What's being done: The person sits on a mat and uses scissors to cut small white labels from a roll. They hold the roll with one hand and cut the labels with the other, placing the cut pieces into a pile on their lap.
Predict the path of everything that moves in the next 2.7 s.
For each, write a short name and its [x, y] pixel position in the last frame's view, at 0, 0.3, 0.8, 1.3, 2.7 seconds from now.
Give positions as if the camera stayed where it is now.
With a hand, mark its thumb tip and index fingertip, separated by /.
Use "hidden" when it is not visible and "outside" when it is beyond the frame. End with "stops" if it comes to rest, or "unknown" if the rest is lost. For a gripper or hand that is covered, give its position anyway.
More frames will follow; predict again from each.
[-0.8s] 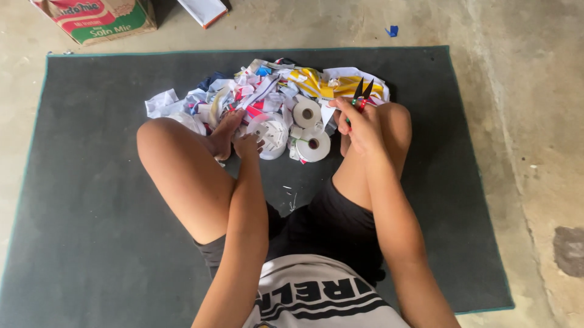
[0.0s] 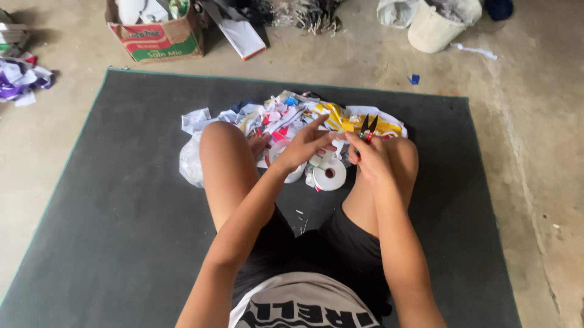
red-handled thread snips: [367, 130] [360, 134] [353, 146] [341, 172] [363, 146]
white printed label strip: [338, 141] [334, 133] [324, 143] [323, 158] [329, 150]
left hand: [333, 134]/[325, 116] [327, 138]/[328, 123] [327, 145]/[322, 123] [323, 140]/[321, 118] [321, 144]/[315, 128]
right hand: [347, 132]/[343, 134] [340, 139]/[336, 143] [335, 154]/[333, 157] [329, 183]/[327, 182] [342, 151]/[339, 154]

